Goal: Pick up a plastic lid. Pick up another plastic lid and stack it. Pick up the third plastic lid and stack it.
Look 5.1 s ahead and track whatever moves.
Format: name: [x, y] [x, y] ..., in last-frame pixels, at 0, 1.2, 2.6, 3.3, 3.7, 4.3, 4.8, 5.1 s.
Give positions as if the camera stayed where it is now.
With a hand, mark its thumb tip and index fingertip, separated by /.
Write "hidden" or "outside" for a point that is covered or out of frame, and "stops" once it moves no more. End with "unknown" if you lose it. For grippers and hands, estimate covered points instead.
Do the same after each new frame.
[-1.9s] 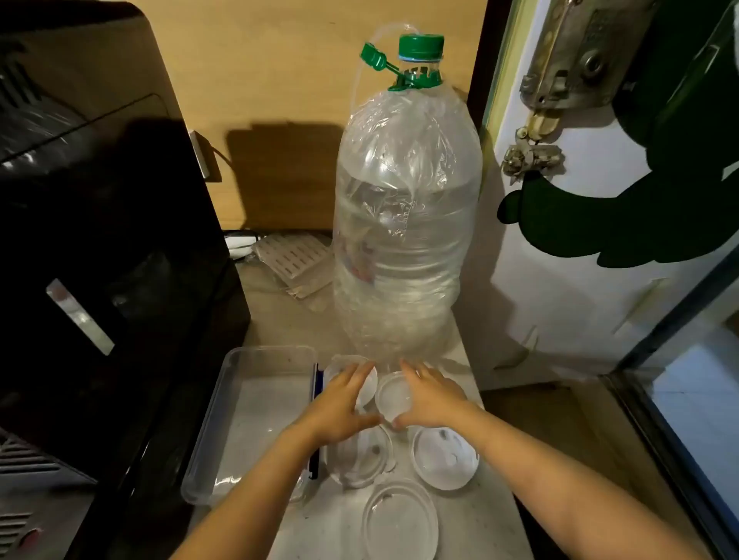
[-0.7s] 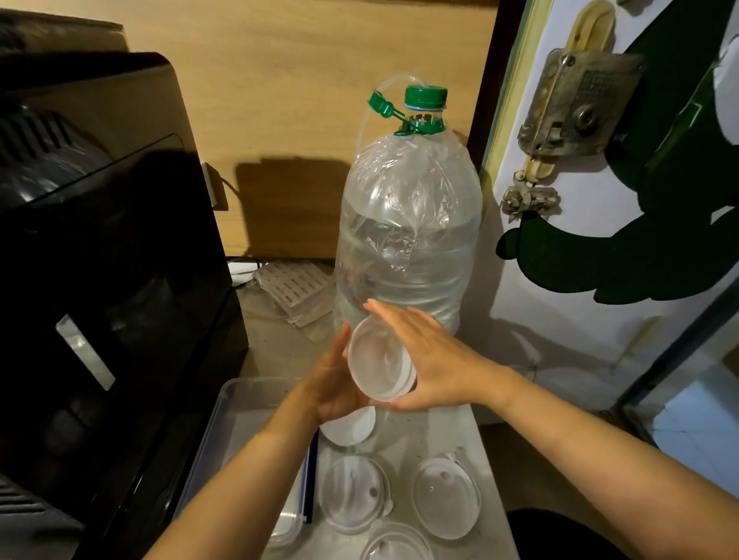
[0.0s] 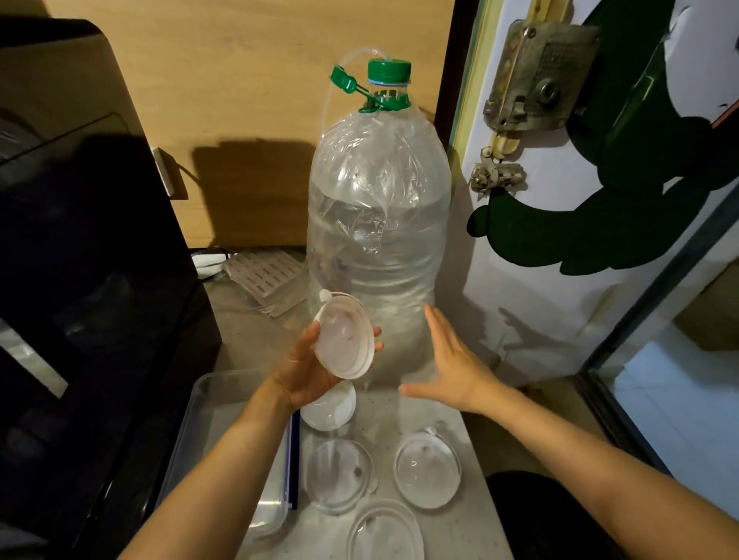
translucent round plastic lid: [344, 336] [369, 361] hidden hidden hidden hidden hidden hidden
translucent round plastic lid: [427, 469] [423, 393] [357, 358] [297, 360] [224, 378] [213, 397] [241, 398] [272, 382]
translucent round plastic lid: [328, 404] [328, 404] [328, 404] [328, 404] [322, 407] [322, 403] [336, 384] [343, 335]
left hand: [323, 329]/[371, 313] [357, 355]/[392, 344] [351, 346]/[386, 327] [287, 358]/[324, 331] [209, 381]/[249, 339] [203, 398]/[246, 351] [233, 402]/[261, 359] [265, 385]/[286, 351]
right hand: [392, 385]/[423, 296] [399, 418]/[429, 347] [346, 408]/[334, 294] [325, 400]/[325, 293] [304, 430]/[325, 349] [305, 434]/[323, 370] [326, 418]/[345, 354] [330, 377]/[351, 297]

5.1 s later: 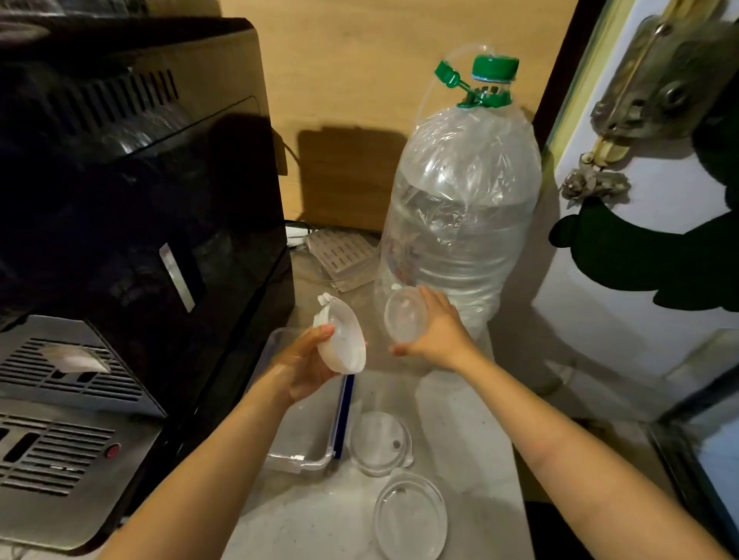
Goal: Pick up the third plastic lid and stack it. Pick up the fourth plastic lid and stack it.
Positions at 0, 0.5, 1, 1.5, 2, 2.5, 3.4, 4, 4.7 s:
translucent round plastic lid: [405, 315] [396, 318] [388, 317] [387, 316] [387, 323] [355, 342] [352, 382] [366, 398] [370, 374]
translucent round plastic lid: [410, 517] [410, 517] [410, 517] [410, 517] [410, 517] [410, 517] [407, 526] [410, 503] [414, 369]
left hand: [336, 338]/[353, 319] [380, 318]/[405, 304] [375, 311]/[404, 294] [379, 312]/[403, 290] [384, 322]/[405, 296] [350, 342]/[368, 314] [345, 384]/[364, 353] [360, 402]/[382, 368] [374, 378]/[405, 347]
right hand: [387, 351]/[418, 283] [379, 364]/[394, 269] [380, 368]/[385, 267] [382, 368]/[382, 266] [382, 374]/[375, 272] [371, 388]/[383, 287] [364, 527]/[410, 448] [385, 524]/[419, 466] [396, 407]/[413, 312]

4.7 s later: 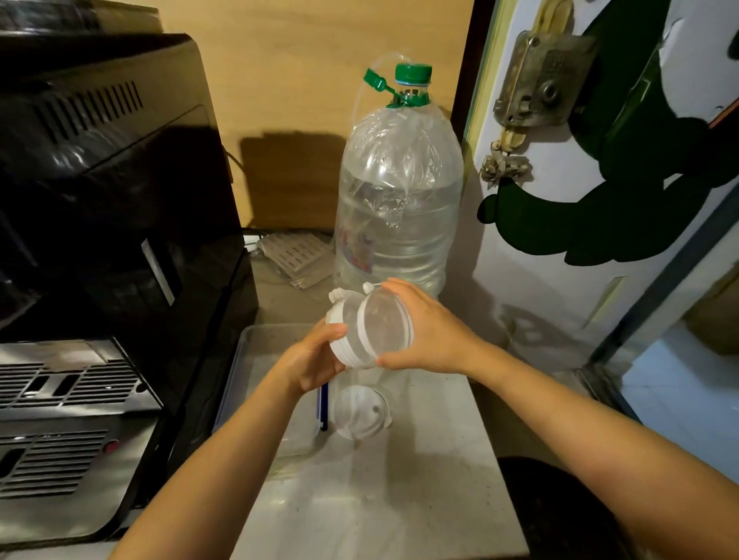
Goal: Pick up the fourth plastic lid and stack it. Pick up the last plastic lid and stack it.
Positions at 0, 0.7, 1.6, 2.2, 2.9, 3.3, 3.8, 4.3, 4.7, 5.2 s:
translucent round plastic lid: [385, 322] [354, 309] [307, 320] [297, 326] [333, 313] [328, 298] hidden hidden hidden hidden
translucent round plastic lid: [359, 412] [359, 412] [354, 412] [354, 414] [368, 262] [345, 284] [330, 296] [330, 301] [319, 304] [298, 308]
left hand: [354, 331]/[374, 312] [354, 311]/[372, 293] [306, 329]/[323, 310] [299, 335]/[314, 315] [328, 320]/[337, 308] [324, 307]/[344, 292] [321, 299]/[338, 284] [336, 301]/[339, 278] [327, 305]/[328, 283] [313, 312]/[304, 284]
right hand: [374, 359]/[376, 280] [346, 346]/[348, 265] [356, 437]/[341, 372] [357, 425]/[331, 388] [346, 277]/[384, 232] [334, 299]/[365, 282] [324, 324]/[345, 272] [327, 326]/[319, 267] [316, 331]/[311, 273] [303, 335]/[297, 279]

